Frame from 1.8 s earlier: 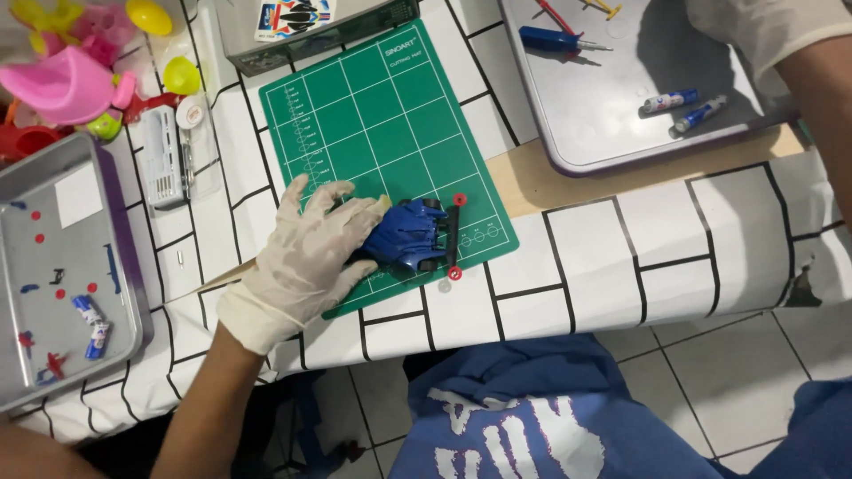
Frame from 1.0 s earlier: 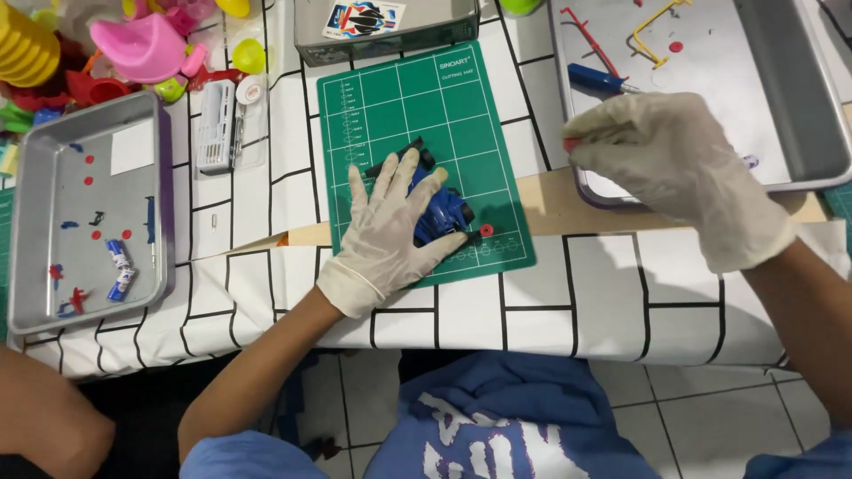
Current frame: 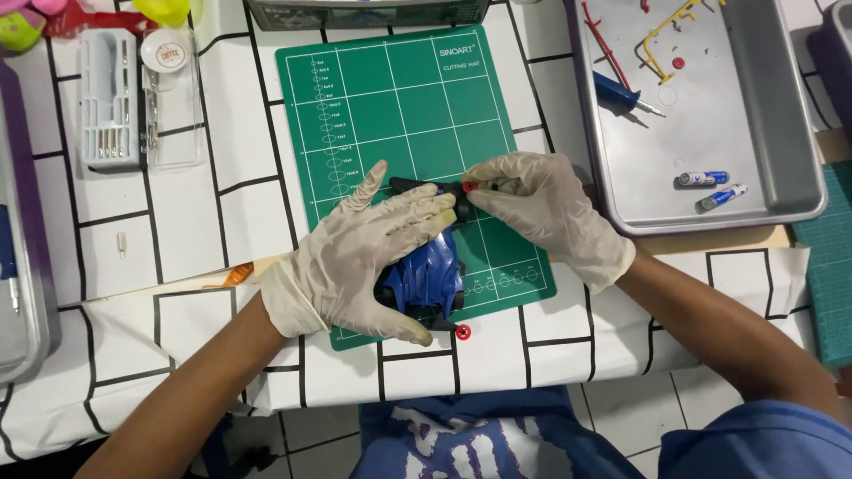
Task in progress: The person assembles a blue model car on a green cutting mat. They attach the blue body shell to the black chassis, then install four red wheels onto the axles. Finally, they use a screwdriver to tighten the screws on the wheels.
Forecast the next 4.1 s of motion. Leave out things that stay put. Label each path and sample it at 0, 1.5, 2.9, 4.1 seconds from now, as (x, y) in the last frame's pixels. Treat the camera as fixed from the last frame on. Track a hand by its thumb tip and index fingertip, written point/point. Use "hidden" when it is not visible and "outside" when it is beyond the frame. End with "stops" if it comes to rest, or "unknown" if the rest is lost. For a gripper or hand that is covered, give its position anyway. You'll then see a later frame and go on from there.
small red roller wheel: (469, 186) (468, 188) (469, 189) (493, 193)
left hand: (431, 347)/(454, 210) (440, 324)/(456, 217) (442, 315)/(455, 207) (468, 251)/(408, 253)
right hand: (471, 197)/(466, 180) (472, 195)/(468, 178) (473, 198)/(472, 180) (682, 64)/(669, 60)

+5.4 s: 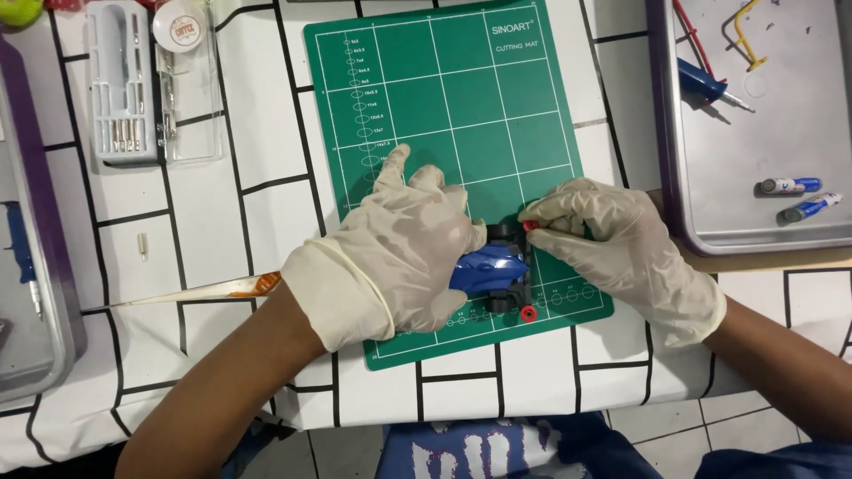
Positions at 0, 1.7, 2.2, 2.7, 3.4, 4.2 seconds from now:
blue model car: (459, 270) (482, 302) (482, 302) (464, 259) (457, 256) (454, 258)
left hand: (464, 308)/(476, 240) outside/(228, 427) (453, 353)/(427, 284) (524, 299)/(501, 226) (518, 276)/(498, 230) (517, 277)/(496, 224)
right hand: (528, 236)/(527, 220) (832, 38)/(803, 58) (785, 112)/(798, 84) (557, 206)/(557, 201) (537, 212)/(542, 211) (537, 208)/(533, 210)

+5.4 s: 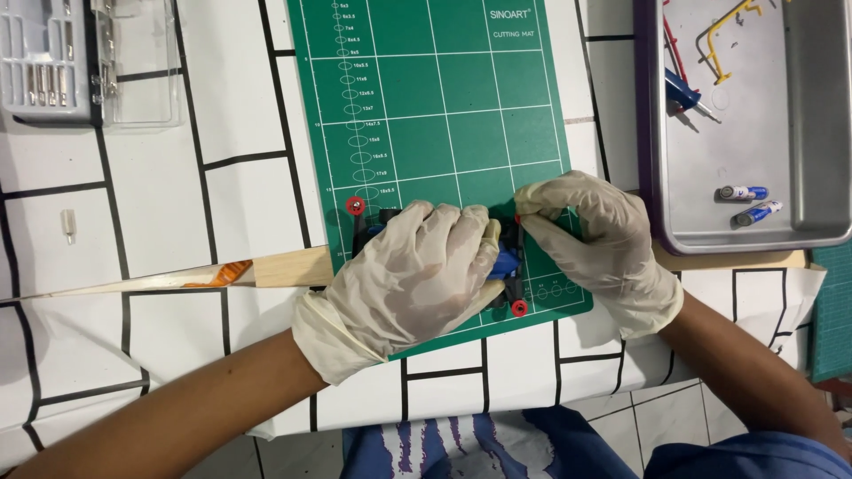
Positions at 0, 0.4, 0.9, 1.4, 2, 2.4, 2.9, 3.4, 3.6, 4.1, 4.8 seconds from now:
blue model car: (443, 259) (444, 259) (445, 260) (445, 259) (446, 258) (445, 259) (446, 258) (449, 265) (463, 278) (467, 259) (468, 197)
small red roller wheel: (519, 307) (519, 307) (519, 307) (519, 307) (519, 307) (519, 307) (519, 307) (519, 307) (519, 307) (519, 307) (525, 258)
small red roller wheel: (519, 218) (519, 218) (521, 214) (521, 214) (521, 214) (521, 214) (521, 214) (521, 214) (521, 214) (521, 214) (546, 176)
left hand: (506, 280)/(487, 232) (505, 278)/(489, 228) (505, 279)/(489, 227) (505, 279)/(491, 226) (506, 276)/(483, 235) (506, 279)/(491, 229) (504, 278)/(489, 230) (503, 282)/(502, 221) (498, 295)/(507, 230) (450, 279)/(481, 236) (455, 221)/(496, 182)
right hand: (524, 213)/(535, 199) (526, 211)/(531, 206) (532, 214)/(530, 201) (538, 208)/(534, 200) (537, 206)/(518, 201) (538, 208)/(523, 201) (534, 205)/(525, 203) (771, 72)/(793, 47) (775, 41)/(759, 26) (761, 20)/outside (538, 270)/(532, 224)

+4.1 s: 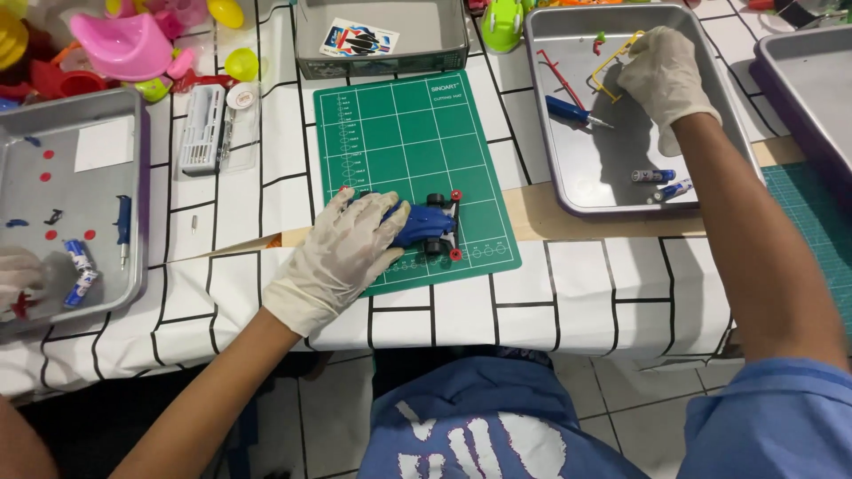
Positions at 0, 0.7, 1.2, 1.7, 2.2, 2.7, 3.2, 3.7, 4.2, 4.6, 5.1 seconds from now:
blue model car: (403, 225) (409, 191) (400, 185) (400, 187) (399, 186) (399, 186) (400, 188) (401, 187) (389, 177) stops
small red roller wheel: (455, 254) (455, 231) (456, 232) (456, 235) (457, 236) (456, 234) (456, 232) (456, 232) (445, 205) stops
small red roller wheel: (457, 196) (463, 174) (456, 170) (456, 170) (456, 170) (456, 170) (456, 170) (456, 170) (443, 152) stops
left hand: (404, 250)/(407, 206) (409, 214)/(422, 177) (401, 195)/(414, 170) (399, 194)/(413, 172) (413, 214)/(379, 157) (407, 206)/(382, 172) (407, 210)/(383, 173) (407, 210)/(383, 173) (398, 193)/(369, 163) stops
right hand: (640, 65)/(637, 50) (457, 233)/(450, 202) (461, 233)/(455, 204) (458, 237)/(455, 217) (461, 239)/(456, 222) (465, 242)/(445, 220) (462, 242)/(448, 209) (464, 240)/(448, 216) (447, 243)/(440, 228) (474, 208)/(459, 180) (470, 216)/(446, 185)

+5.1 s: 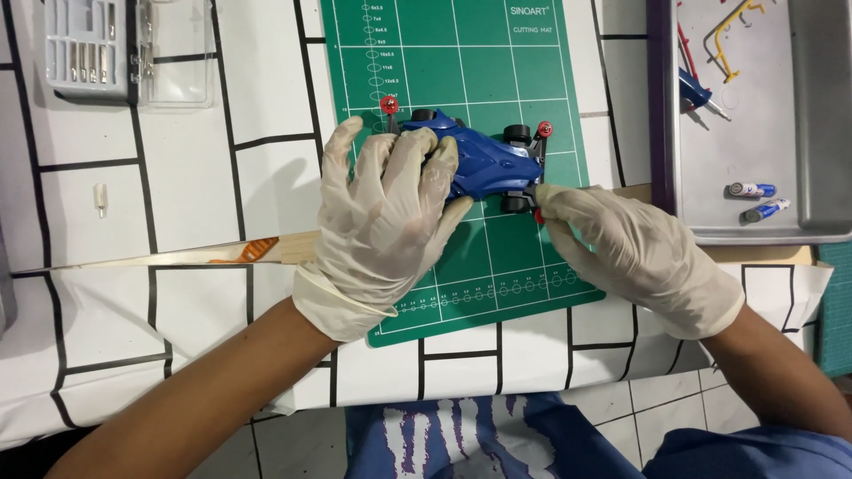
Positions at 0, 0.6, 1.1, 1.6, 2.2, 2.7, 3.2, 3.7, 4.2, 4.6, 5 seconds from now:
blue model car: (467, 162) (469, 162) (467, 163) (466, 161) (466, 163) (467, 163) (464, 161) (451, 158) (434, 120) (485, 153) (519, 188)
small red roller wheel: (539, 216) (539, 216) (539, 216) (539, 216) (539, 216) (539, 216) (539, 216) (536, 178) (534, 146) (581, 120) (576, 121)
small red roller wheel: (545, 129) (545, 129) (545, 129) (545, 129) (545, 129) (545, 129) (545, 129) (545, 129) (519, 73) (540, 92) (528, 137)
left hand: (471, 188)/(447, 145) (471, 187)/(449, 144) (467, 188)/(446, 147) (467, 187)/(445, 148) (466, 191)/(444, 146) (464, 189)/(445, 146) (465, 188)/(444, 148) (464, 191)/(445, 141) (483, 171)/(454, 115) (557, 265)/(574, 184) (604, 292)/(647, 233)
right hand: (556, 220)/(555, 188) (556, 212)/(576, 185) (547, 218)/(537, 174) (547, 216)/(534, 180) (560, 215)/(526, 199) (562, 219)/(541, 181) (552, 203)/(527, 176) (548, 219)/(550, 179) outside/(838, 5) (765, 7)/outside (834, 105)/outside

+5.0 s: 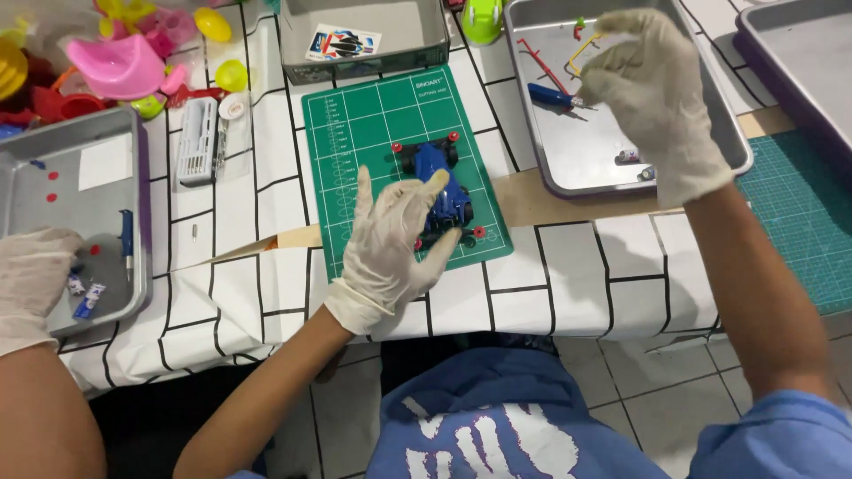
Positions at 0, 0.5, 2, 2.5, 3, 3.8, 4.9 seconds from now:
left hand: (458, 228)/(445, 174) (493, 218)/(494, 205) (444, 168)/(442, 165) (442, 186)/(445, 176) (443, 188)/(441, 178) (445, 192)/(445, 177) (449, 193)/(435, 181)
right hand: (592, 80)/(599, 28) (507, 209)/(536, 145) (478, 184)/(472, 138) (489, 226)/(463, 179) (481, 230)/(461, 203) (476, 231)/(455, 198) (482, 236)/(460, 204)

